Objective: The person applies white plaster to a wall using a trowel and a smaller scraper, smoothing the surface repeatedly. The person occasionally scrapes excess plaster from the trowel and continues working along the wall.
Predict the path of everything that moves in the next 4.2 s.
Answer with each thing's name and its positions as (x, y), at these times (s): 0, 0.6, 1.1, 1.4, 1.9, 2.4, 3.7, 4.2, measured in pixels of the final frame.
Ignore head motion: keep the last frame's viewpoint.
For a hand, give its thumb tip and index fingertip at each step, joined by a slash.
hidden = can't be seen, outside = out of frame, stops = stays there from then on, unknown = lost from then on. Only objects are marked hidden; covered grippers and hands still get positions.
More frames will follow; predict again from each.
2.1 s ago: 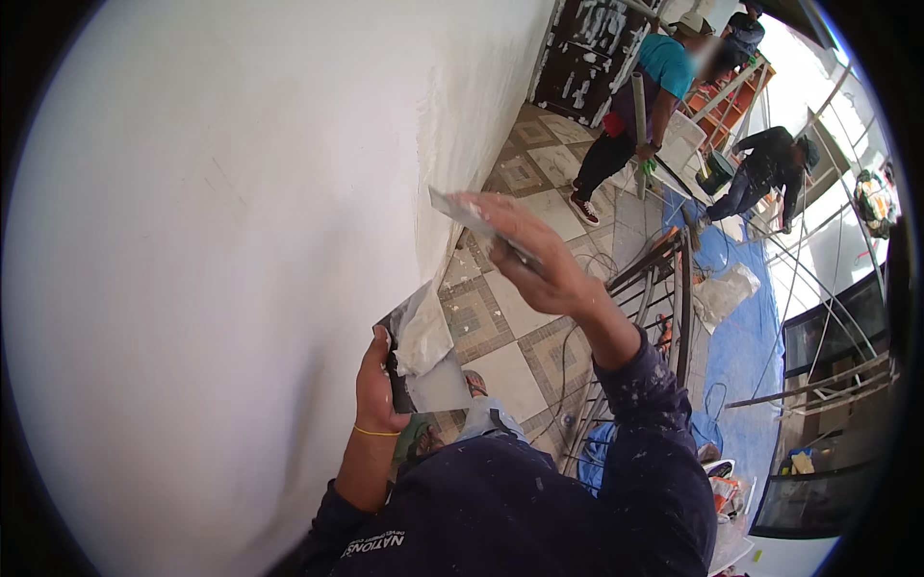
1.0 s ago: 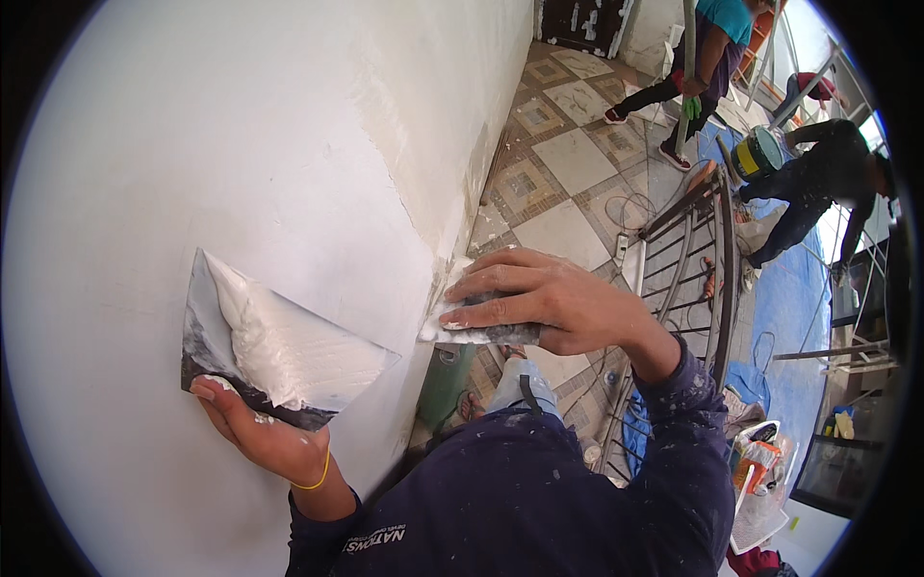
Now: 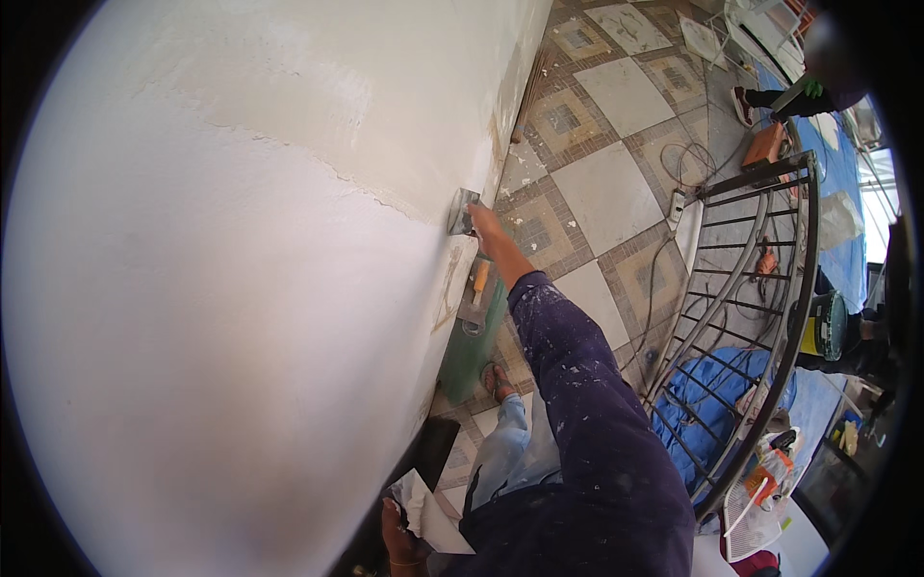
wide metal plaster trowel blade: (423, 514) (424, 505) (425, 489) (436, 486) (443, 467) (438, 432) (443, 467) (440, 467)
small metal scraper: (463, 212) (372, 45) hidden hidden (347, 70) (332, 49) hidden (336, 9)
left hand: (381, 501)/(404, 484) (384, 488)/(406, 466) (381, 474)/(409, 450) (393, 466)/(418, 443) (401, 454)/(422, 435) (380, 408)/(421, 384) (395, 445)/(425, 424) (394, 450)/(418, 422)
right hand: (466, 202)/(460, 206) (355, 29)/(374, 37) unknown

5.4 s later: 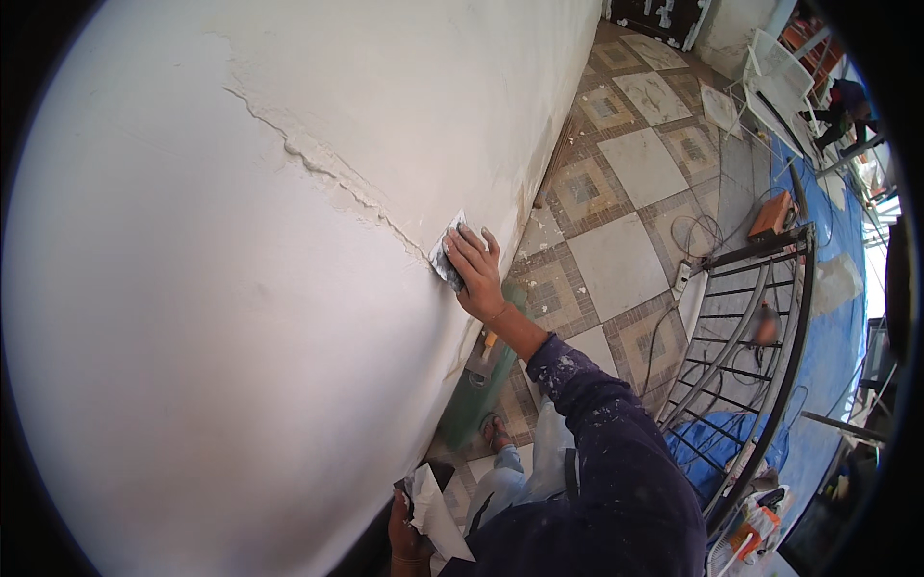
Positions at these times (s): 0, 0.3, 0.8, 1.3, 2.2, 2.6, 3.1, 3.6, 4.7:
wide metal plaster trowel blade: (430, 514) (440, 474) (413, 490) (433, 521) (445, 520) (401, 491) (429, 519) (445, 479) (432, 462)
small metal scraper: (453, 252) (469, 393) (516, 307) (494, 268) outside (460, 564) (490, 291) (478, 247) hidden
left hand: (393, 492)/(416, 478) (405, 454)/(436, 439) (371, 463)/(392, 451) (399, 503)/(421, 490) (406, 499)/(446, 494) (368, 482)/(428, 472) (391, 503)/(411, 486) (415, 462)/(444, 451) (406, 437)/(440, 438)
right hand: (458, 269)/(445, 240) (478, 424)/(452, 407) (514, 320)/(512, 304) (494, 261)/(492, 265) unknown

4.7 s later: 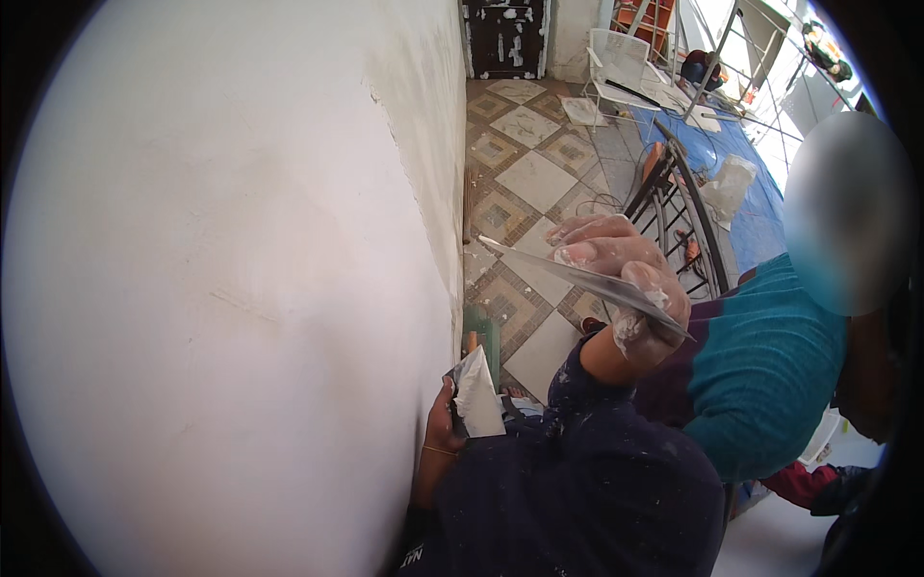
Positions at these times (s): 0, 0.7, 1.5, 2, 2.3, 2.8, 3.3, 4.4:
wide metal plaster trowel blade: (475, 394) (469, 379) (533, 311) (412, 411) (485, 506) (506, 525) (496, 490) (490, 404)
small metal scraper: (577, 280) (553, 256) (611, 272) (544, 289) (472, 320) (453, 317) (434, 263) (555, 331)
left hand: (446, 378)/(472, 371) (433, 364)/(460, 348) (464, 276)/(487, 306) (342, 421)/(337, 396) (438, 509)/(445, 496) (463, 528)/(470, 517) (458, 490)/(471, 475) (420, 390)/(467, 353)
right hand: (615, 330)/(608, 257) (575, 268)/(550, 230) (641, 320)/(611, 322) (570, 305)/(542, 299) (475, 317)/(469, 318) (455, 310)/(451, 314) (431, 253)/(427, 254) (570, 356)/(545, 366)

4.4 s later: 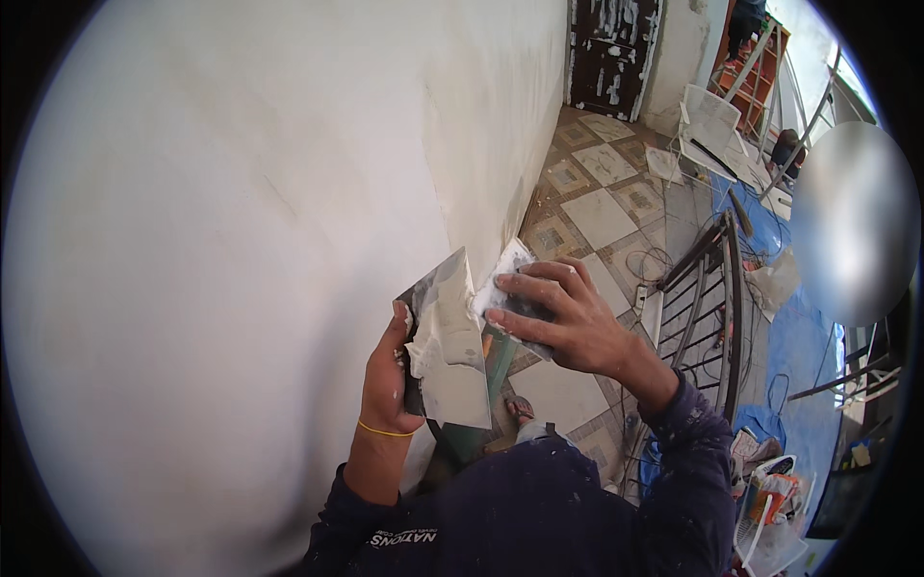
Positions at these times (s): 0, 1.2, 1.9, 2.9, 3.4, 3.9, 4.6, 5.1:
wide metal plaster trowel blade: (445, 340) (347, 311) (444, 349) (449, 393) (453, 324) (454, 334) (436, 453) (437, 474)
small metal scraper: (515, 296) (431, 319) (504, 284) (443, 110) (484, 351) (524, 277) (479, 331) (471, 311)
left hand: (393, 303)/(443, 293) (337, 367)/(292, 352) (433, 374)/(436, 346) (441, 403)/(437, 389) (434, 349)/(463, 339) (423, 315)/(431, 307) (419, 440)/(424, 441) (418, 461)/(423, 460)
right hand: (529, 329)/(491, 314) (465, 300)/(432, 298) (520, 268)/(500, 269) (439, 143)/(451, 116) (497, 364)/(465, 355) (545, 311)/(500, 292) (480, 327)/(477, 328) (472, 306)/(473, 306)

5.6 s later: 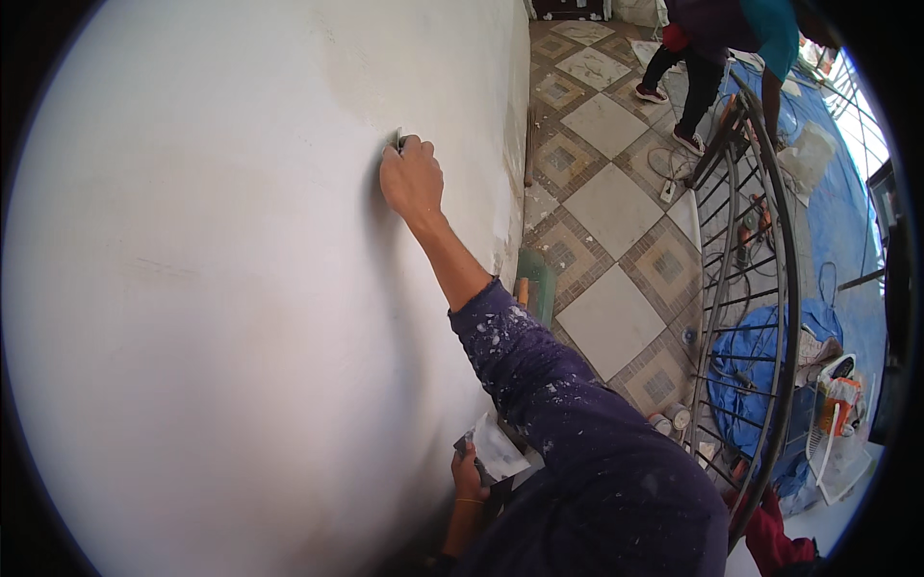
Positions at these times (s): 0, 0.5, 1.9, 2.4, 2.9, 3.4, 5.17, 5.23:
wide metal plaster trowel blade: (492, 450) hidden (495, 432) (484, 395) (430, 382) (453, 415) (431, 365) (432, 382)
small metal scraper: (399, 144) (444, 405) (416, 102) (241, 26) (470, 212) (403, 150) (467, 269) (457, 293)
left hand: (470, 443)/(474, 435) (413, 399)/(435, 385) (470, 427)/(484, 410) (459, 383)/(479, 374) (393, 370)/(416, 350) (411, 392)/(435, 383) (415, 341)/(436, 339) (412, 343)/(435, 328)
right hand: (390, 154)/(403, 155) (463, 403)/(411, 434) (413, 87)/(410, 100) (268, 49)/(255, 41) (494, 237)/(434, 234) (380, 203)/(351, 145) (489, 271)/(462, 240) (474, 324)/(433, 313)

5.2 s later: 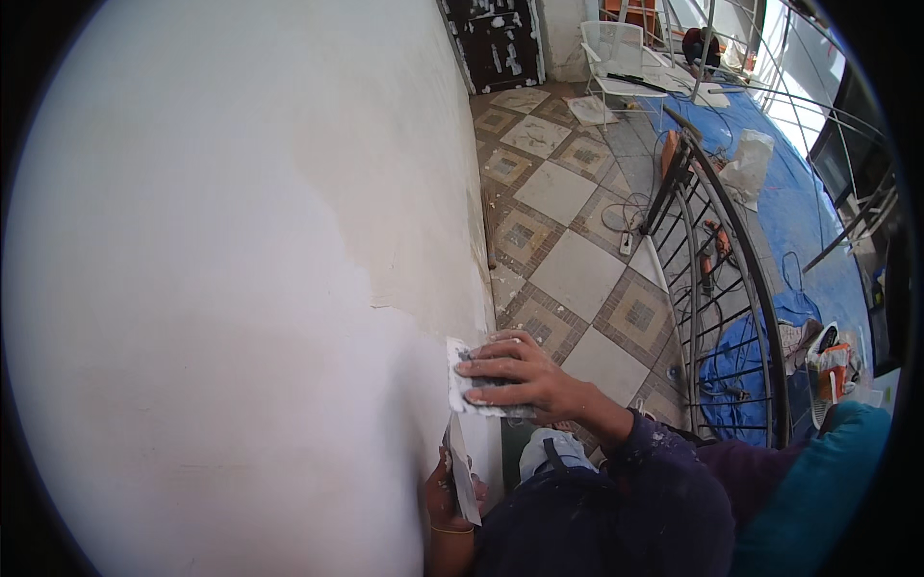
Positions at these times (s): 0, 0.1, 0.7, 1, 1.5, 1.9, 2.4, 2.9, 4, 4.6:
wide metal plaster trowel blade: (461, 467) (465, 483) (453, 489) (451, 514) (451, 511) (450, 514) (418, 513) (430, 513) (497, 498) (494, 495)
small metal scraper: (485, 379) (485, 406) (525, 347) (434, 282) (421, 272) (445, 292) (598, 412) (639, 446) (403, 245) (480, 375)
left hand: (439, 449)/(461, 443) (437, 451)/(458, 434) (411, 469)/(439, 469) (422, 490)/(439, 478) (413, 478)/(436, 475) (415, 479)/(435, 474) (402, 491)/(428, 479) (416, 491)/(437, 472) (469, 481)/(487, 476) (464, 480)/(484, 479)
right hand: (503, 375)/(480, 356) (502, 428)/(471, 430) (530, 364)/(511, 334) (446, 292)/(432, 270) (433, 285)/(419, 264) (466, 302)/(450, 280) (608, 424)/(593, 413) (648, 450)/(635, 442) (416, 261)/(395, 254) (487, 384)/(477, 365)

